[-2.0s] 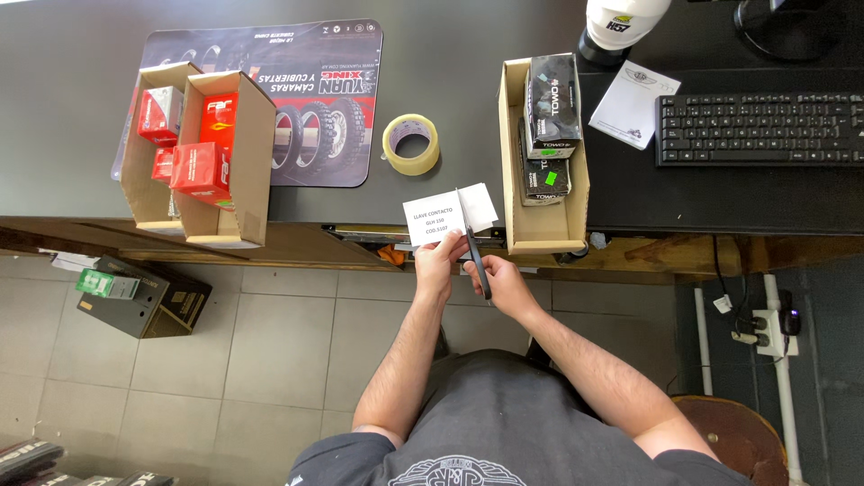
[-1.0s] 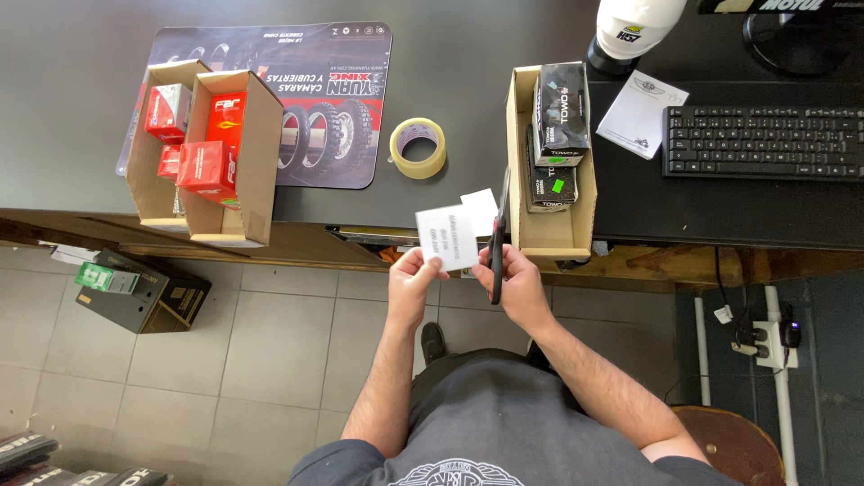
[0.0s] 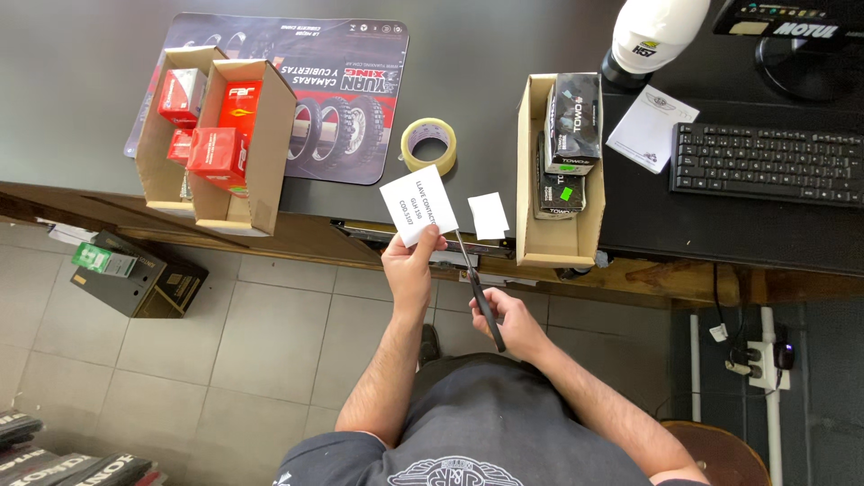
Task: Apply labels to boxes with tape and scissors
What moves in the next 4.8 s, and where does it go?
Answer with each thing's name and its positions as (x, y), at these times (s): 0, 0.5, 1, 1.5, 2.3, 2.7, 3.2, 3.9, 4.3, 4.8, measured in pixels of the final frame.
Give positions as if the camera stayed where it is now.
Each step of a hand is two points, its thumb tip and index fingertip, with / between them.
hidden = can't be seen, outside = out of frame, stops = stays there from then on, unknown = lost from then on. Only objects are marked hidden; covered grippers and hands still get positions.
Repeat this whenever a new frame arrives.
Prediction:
white printed label: (419, 205) (437, 209) (440, 210) (437, 209) (444, 209) (447, 209) (454, 212) (458, 217) (459, 221) (455, 224)
red and black scissors: (478, 290) (482, 280) (480, 277) (480, 278) (482, 273) (485, 272) (489, 271) (490, 269) (488, 268) (483, 256)
left hand: (437, 226)/(434, 229) (457, 231)/(449, 227) (458, 232)/(450, 228) (456, 231)/(450, 228) (463, 229)/(457, 231) (466, 233)/(459, 234) (471, 237)/(464, 238) stops
right hand: (466, 319)/(472, 309) (469, 305)/(473, 301) (467, 304)/(472, 301) (468, 303)/(473, 301) (469, 298)/(475, 295) (471, 294)/(476, 294) (474, 292)/(479, 292) (476, 287)/(479, 292) (476, 284)/(479, 292) (469, 269)/(474, 285)

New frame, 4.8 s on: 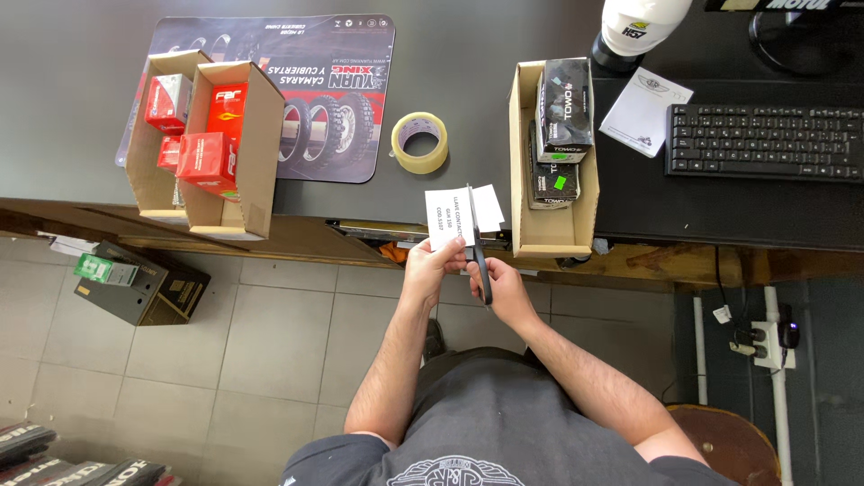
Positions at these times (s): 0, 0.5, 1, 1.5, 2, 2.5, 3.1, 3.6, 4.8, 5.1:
white printed label: (450, 219) (429, 212) (487, 246) (527, 268) (524, 273) (527, 275) (555, 285) (550, 288) (546, 233) (549, 226)
red and black scissors: (479, 250) (480, 256) (678, 214) (652, 194) (649, 205) stops
cardboard bin with black boxes: (553, 158) (553, 158) (553, 158) (553, 158) (553, 158) (553, 158) (553, 158) (553, 158) (558, 136) (560, 133)
left hand: (465, 237)/(458, 240) (446, 232)/(445, 235) (493, 274)/(487, 268) (538, 295)/(531, 291) (538, 297)/(537, 292) (547, 289)/(539, 279) (507, 258)/(516, 249) (480, 239)/(488, 237) (514, 232)/(508, 224) (521, 232)/(506, 221)
right hand: (466, 264)/(471, 279) (472, 274)/(473, 275) (655, 246)/(672, 244) (662, 228)/(674, 216) (619, 252)/(624, 247) (543, 296)/(547, 277) (573, 301)/(579, 294) (575, 295)/(578, 291) (576, 239)/(599, 227) (580, 229)/(595, 223)

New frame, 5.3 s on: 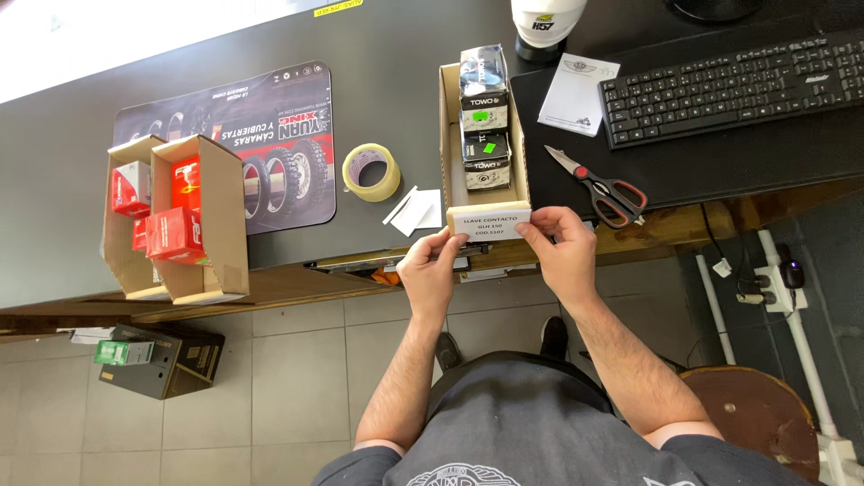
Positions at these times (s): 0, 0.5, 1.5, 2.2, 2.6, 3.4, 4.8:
white printed label: (490, 225) (487, 225) (487, 237) (446, 255) (411, 242) (387, 245) (375, 236)
red and black scissors: (595, 186) (595, 186) (595, 186) (595, 186) (588, 179) (564, 222) (447, 297)
left hand: (465, 236)/(451, 231) (462, 237)/(449, 231) (475, 253)/(456, 233) (461, 263)/(456, 268) (412, 260)/(415, 262) (391, 257)/(394, 253) (389, 246)/(389, 249)
right hand: (519, 224)/(533, 217) (518, 224)/(531, 223) (517, 235)/(520, 232) (522, 255)/(525, 251) (607, 208)/(613, 187) (549, 268)/(550, 250) (443, 334)/(449, 315)

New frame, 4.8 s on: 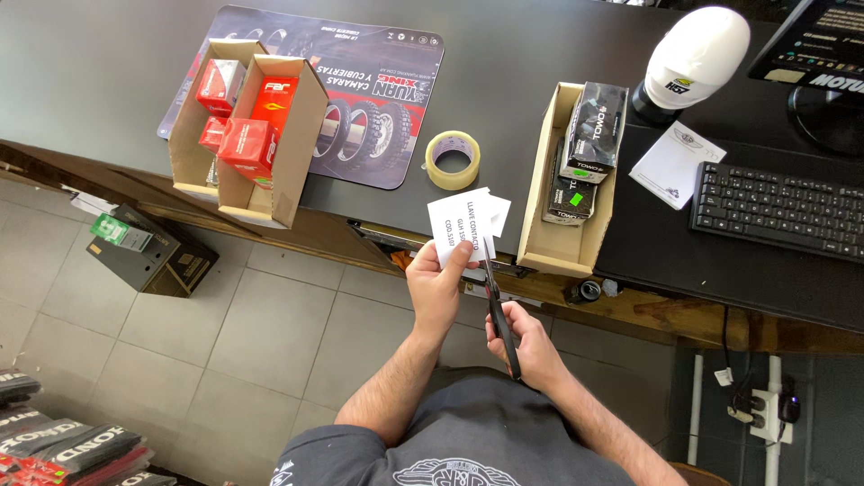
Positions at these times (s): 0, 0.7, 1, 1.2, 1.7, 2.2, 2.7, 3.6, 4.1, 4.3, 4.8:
red and black scissors: (497, 308) (496, 306) (494, 305) (492, 302) (497, 302) (500, 296) (502, 293) (498, 290) (487, 279) (484, 279) (482, 269)
left hand: (471, 241)/(467, 243) (469, 241)/(465, 243) (468, 242)/(464, 243) (467, 243)/(463, 244) (475, 248)/(468, 248) (480, 249)/(473, 250) (486, 251)/(477, 251) (484, 254)/(476, 256) (475, 248)/(470, 252) (473, 249)/(468, 253) (471, 240)/(466, 244)
right hand: (481, 342)/(487, 325) (479, 338)/(488, 327) (477, 338)/(487, 328) (476, 338)/(488, 328) (478, 335)/(489, 324) (481, 329)/(492, 321) (482, 322)/(492, 316) (479, 313)/(487, 313) (473, 291)/(478, 303) (471, 288)/(475, 305) (468, 274)/(473, 288)

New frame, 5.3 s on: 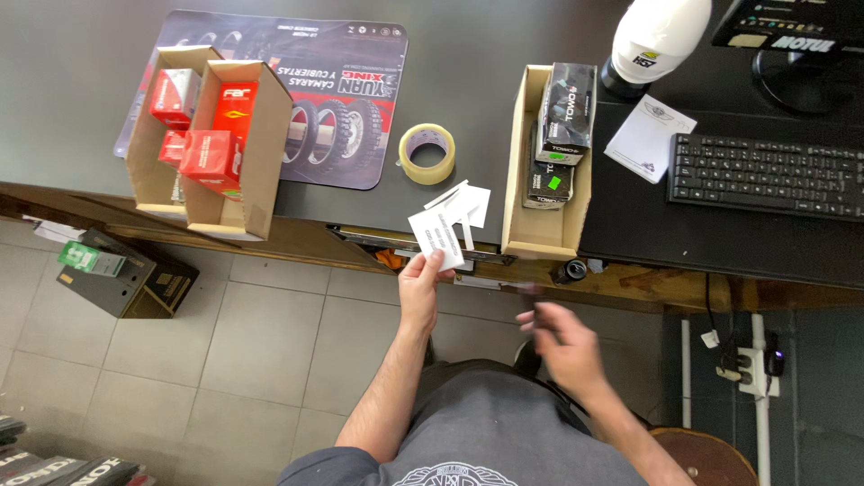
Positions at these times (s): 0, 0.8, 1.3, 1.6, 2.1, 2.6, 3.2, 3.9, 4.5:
white printed label: (436, 238) (515, 274) (536, 277) (540, 269) (540, 258) (545, 244) (546, 246) (557, 251) (570, 269)
red and black scissors: (537, 308) (664, 232) (659, 242) stops
left hand: (441, 249)/(443, 248) (537, 282)/(532, 284) (546, 287)/(549, 290) (532, 283)/(531, 285) (515, 255)/(508, 245) (517, 244)/(512, 235) (517, 246)/(513, 238) (511, 224)/(473, 187) (493, 217)/(476, 235)
right hand: (538, 328)/(532, 309) (655, 256)/(679, 244) (593, 281)/(600, 278) (565, 276)/(569, 274) (566, 261)/(577, 260) (572, 248)/(581, 249) (573, 250)/(581, 250) (585, 258)/(590, 259) (588, 286)/(590, 288)

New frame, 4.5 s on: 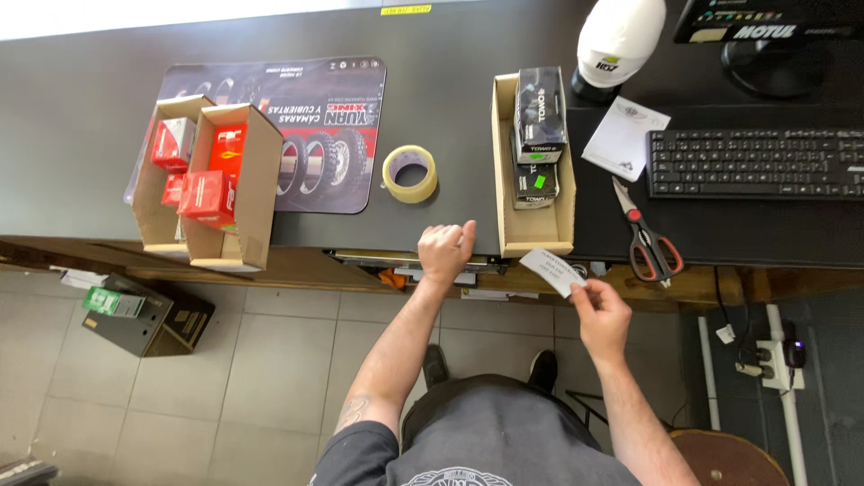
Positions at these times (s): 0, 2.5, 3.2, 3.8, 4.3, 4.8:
white printed label: (552, 271) (417, 237) (408, 236) (407, 235) (407, 235) (421, 243)
left hand: (474, 228)/(460, 247) (355, 419)/(360, 419) (361, 423)/(365, 428) (343, 333)/(349, 342) (358, 190)/(325, 169) (340, 186)/(311, 166)
right hand: (572, 287)/(575, 288) (421, 241)/(438, 257) (416, 245)/(428, 256) (427, 246)/(434, 260) (429, 232)/(429, 241) (415, 263)/(411, 255)

